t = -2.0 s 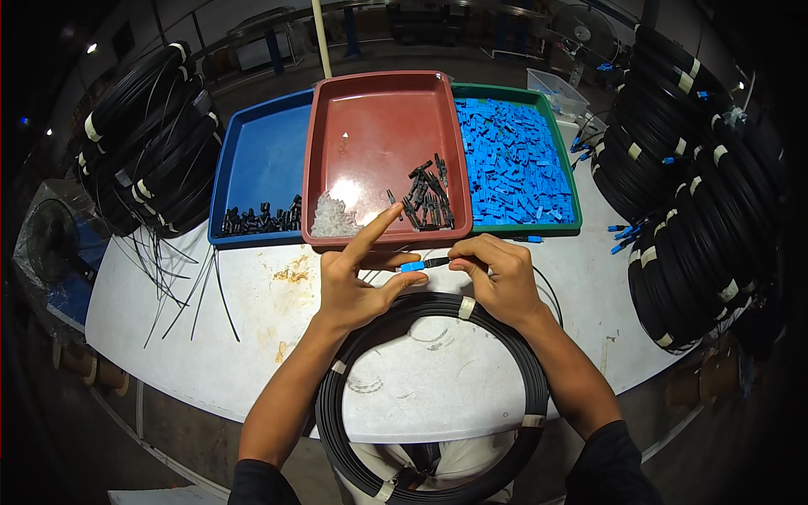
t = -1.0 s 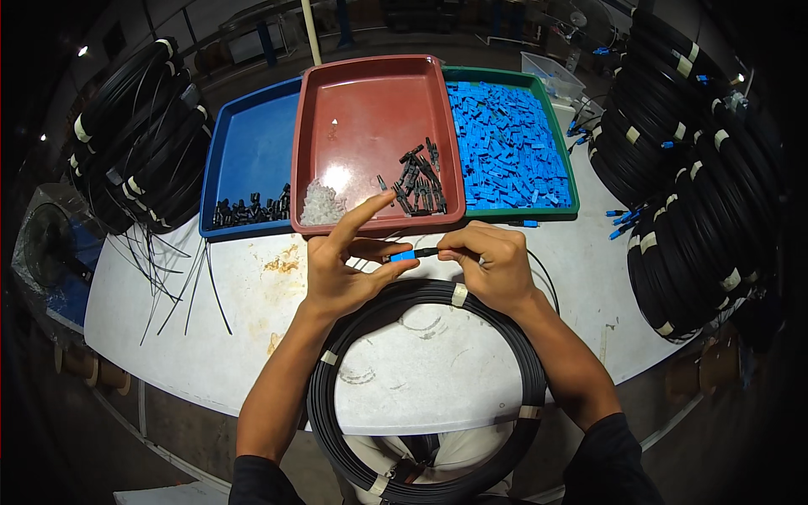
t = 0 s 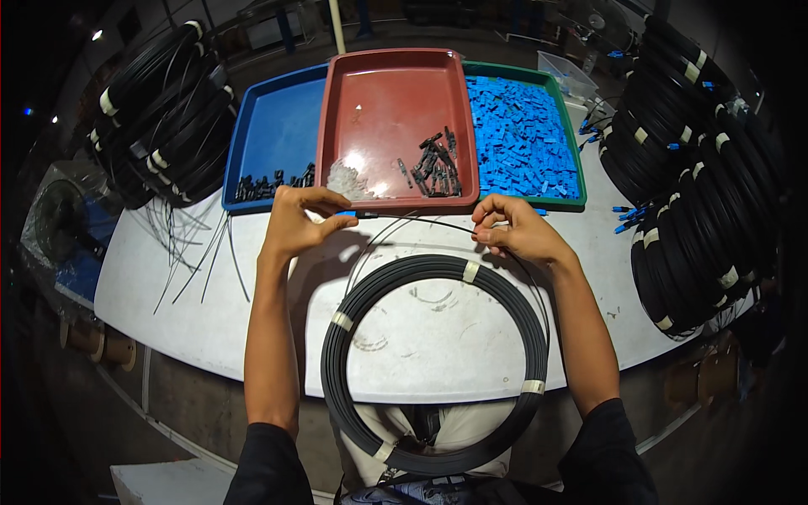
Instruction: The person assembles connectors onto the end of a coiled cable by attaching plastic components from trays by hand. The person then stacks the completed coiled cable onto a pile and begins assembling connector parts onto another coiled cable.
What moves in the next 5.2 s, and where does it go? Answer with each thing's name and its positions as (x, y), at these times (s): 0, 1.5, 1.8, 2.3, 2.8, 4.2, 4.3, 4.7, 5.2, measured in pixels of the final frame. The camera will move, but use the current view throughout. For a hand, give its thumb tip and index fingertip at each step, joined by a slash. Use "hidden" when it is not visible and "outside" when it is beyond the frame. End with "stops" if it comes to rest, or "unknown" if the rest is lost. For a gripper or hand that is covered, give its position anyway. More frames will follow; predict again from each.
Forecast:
black coiled cable with tape bands: (434, 365) (435, 356) (434, 346) (372, 299) (348, 298) (425, 334) (434, 333) stops
blue cable connector: (347, 215) (354, 236) (350, 238) (430, 232) (480, 269) (316, 97) (354, 186) (444, 226) (532, 269)
left hand: (355, 220)/(347, 203) (543, 344)/(536, 322) (563, 315)/(548, 281) (261, 141)/(341, 136) (274, 250)/(279, 191) (361, 274)/(347, 239) (367, 276)/(348, 238) (352, 219)/(342, 168) (346, 243)/(360, 224)
right hand: (477, 234)/(476, 226) (497, 227)/(488, 218) (484, 233)/(470, 207) (462, 198)/(443, 200) (451, 215)/(452, 214) (463, 152)/(466, 145) (455, 162)/(454, 158) (448, 175)/(443, 177) (525, 232)/(516, 229)

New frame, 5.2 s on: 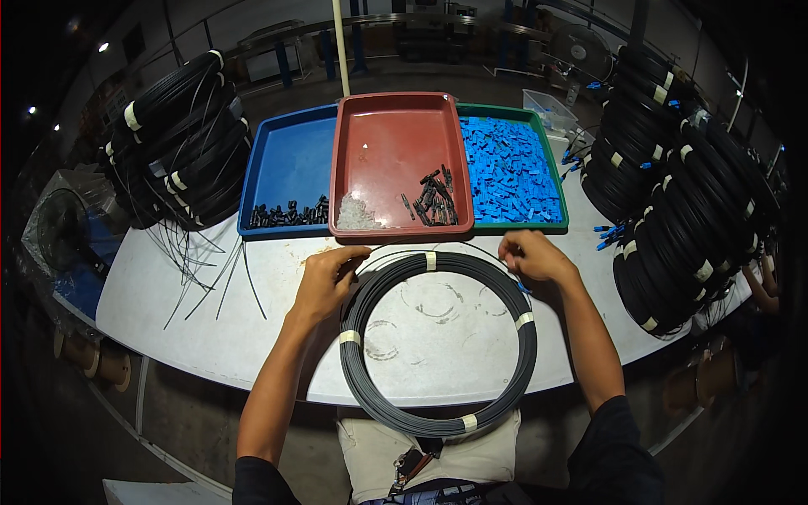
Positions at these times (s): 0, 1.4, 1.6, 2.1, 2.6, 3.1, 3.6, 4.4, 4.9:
black coiled cable with tape bands: (438, 343) (436, 343) (479, 340) (555, 323) (554, 326) (550, 328) (562, 325) (738, 165) (731, 180)
left hand: (355, 267)/(368, 250) (356, 326)/(351, 289) (403, 310)/(399, 275) (509, 273)/(509, 246) (505, 279)/(504, 255) (499, 285)/(501, 257) (469, 308)/(474, 260) (687, 109)/(668, 88) (691, 129)/(672, 109)
right hand: (514, 254)/(505, 252) (513, 337)/(523, 297) (551, 338)/(568, 300) (610, 341)/(628, 318) (606, 342)/(621, 321) (603, 347)/(619, 327) (623, 360)/(638, 333) (771, 196)/(772, 184) (758, 203)/(757, 190)

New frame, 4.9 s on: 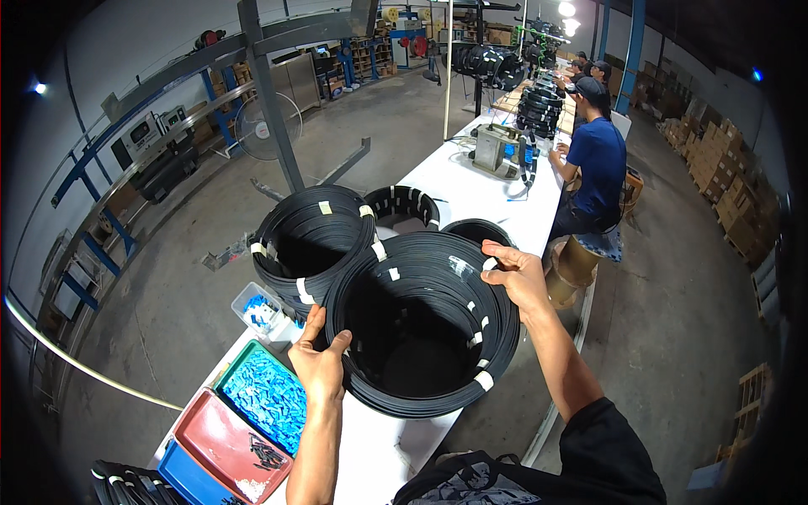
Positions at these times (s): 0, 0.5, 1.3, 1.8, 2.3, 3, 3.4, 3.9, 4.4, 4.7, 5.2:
black coiled cable with tape bands: (422, 324) (419, 324) (414, 321) (409, 320) (409, 323) (410, 322) (413, 324) (405, 332) (402, 337) (392, 343) (392, 343)
left hand: (348, 338)/(324, 310) (345, 338)/(322, 309) (339, 354)/(327, 326) (334, 356)/(323, 325) (300, 331)/(290, 304) (347, 255)/(349, 240) (355, 259)/(354, 240) (352, 363)/(315, 329) (351, 357)/(320, 324) (321, 380)/(299, 346) (333, 372)/(342, 347)
right hand: (483, 279)/(481, 249) (480, 279)/(478, 250) (501, 281)/(485, 250) (496, 274)/(482, 248) (510, 261)/(496, 241) (505, 266)/(487, 245) (502, 265)/(488, 248) (505, 271)/(492, 249) (498, 274)/(491, 248) (541, 274)/(507, 260) (495, 308)/(498, 289)

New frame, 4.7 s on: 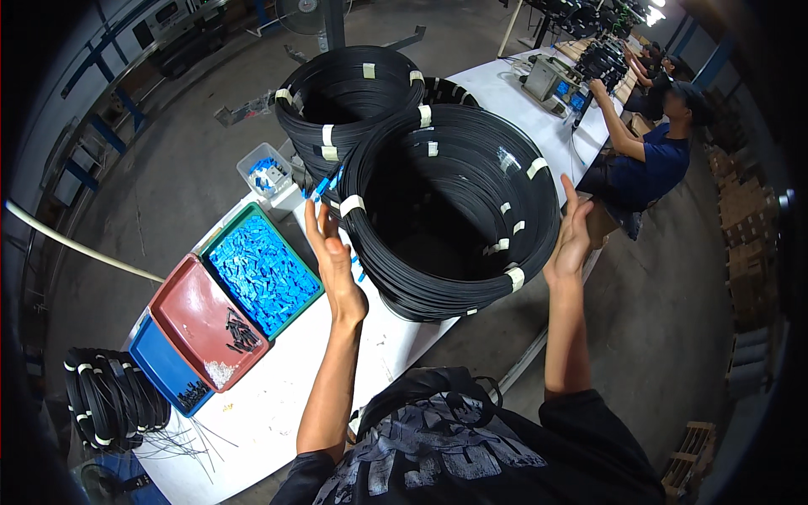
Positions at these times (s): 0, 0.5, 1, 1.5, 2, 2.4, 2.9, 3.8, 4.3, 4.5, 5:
black coiled cable with tape bands: hidden hidden hidden hidden (86, 424) (86, 424) (83, 422) (79, 414) (103, 483) (126, 487) (230, 460)
left hand: (330, 242)/(309, 205) (337, 244)/(352, 220) (340, 242)/(358, 219) (346, 244)/(351, 214) (228, 414)/(232, 392) (141, 472)/(137, 467) (96, 456)/(98, 459) (81, 436)/(81, 448) unknown
right hand: (590, 201)/(555, 176) (527, 222)/(534, 205) (543, 223)/(531, 207) (547, 220)/(534, 205) (414, 329)/(406, 332) (164, 452)/(166, 447) (97, 437)/(102, 422) (83, 405)/(91, 403) (102, 455)/(76, 424) (125, 455)/(99, 425) (257, 419)/(224, 395)

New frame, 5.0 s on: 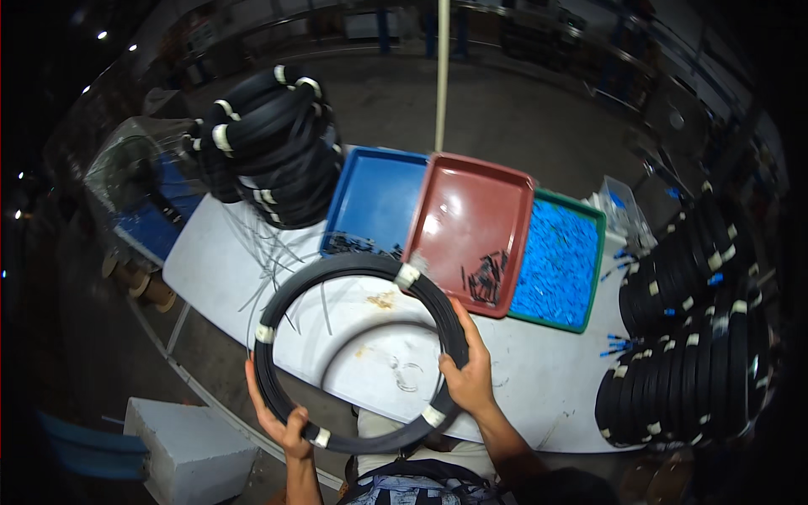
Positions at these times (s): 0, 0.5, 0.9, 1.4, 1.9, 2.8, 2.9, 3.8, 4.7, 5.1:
black coiled cable with tape bands: (361, 352) (430, 389) (424, 381) (422, 382) (419, 381) (422, 382) (422, 382) (414, 386) stops
left hand: (302, 412)/(246, 361) (377, 413)/(352, 365) (369, 392)/(349, 347) (338, 343)/(316, 319) (321, 336)/(317, 329) (369, 335)/(372, 327) (370, 335)/(373, 327) (377, 352)/(384, 321) (434, 334)/(444, 327) (440, 340)/(450, 329)
right hand: (447, 357)/(456, 302) (490, 402)/(508, 366) (478, 400)/(497, 365) (476, 330)/(483, 321) (454, 314)/(458, 314) (440, 322)/(442, 316) (441, 319)/(443, 315) (440, 304)/(440, 299) (415, 281)/(417, 274) (439, 284)/(441, 281)

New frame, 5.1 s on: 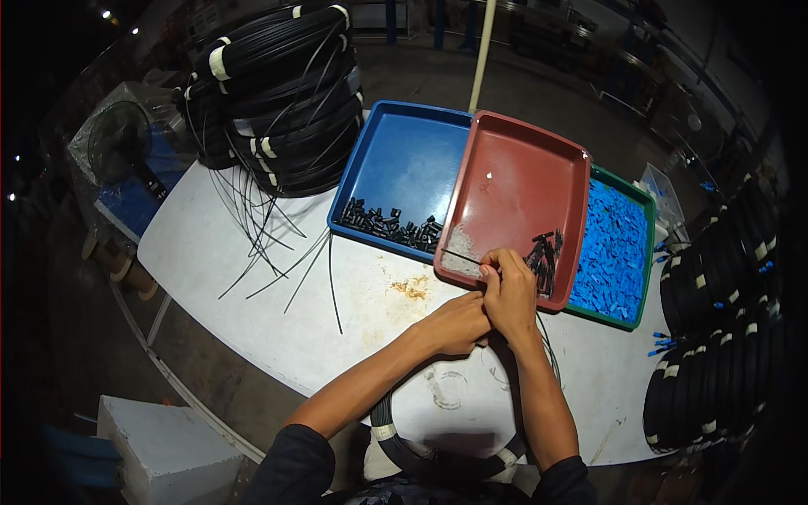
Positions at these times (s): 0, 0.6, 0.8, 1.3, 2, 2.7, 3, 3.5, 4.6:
black coiled cable with tape bands: (448, 404) (447, 398) (446, 395) (448, 393) (446, 395) (455, 391) (464, 396) stops
small black connector part: hidden hidden hidden hidden hidden hidden (436, 233) (493, 293) (493, 312)
left hand: (479, 340)/(492, 326) (359, 251)/(359, 242) (366, 241)/(364, 234) (366, 226)/(367, 216) (357, 208)/(363, 202) (412, 228)/(414, 220) (436, 232)/(435, 225) (489, 294)/(487, 287) (490, 315)/(490, 307)
right hand: (487, 267)/(490, 264) (461, 289)/(463, 286) (460, 294)/(463, 291) (458, 297)/(461, 295) (458, 296)/(461, 294) (453, 299)/(452, 296) (503, 295)/(501, 290) (527, 316)/(533, 319) (522, 326)/(530, 330)

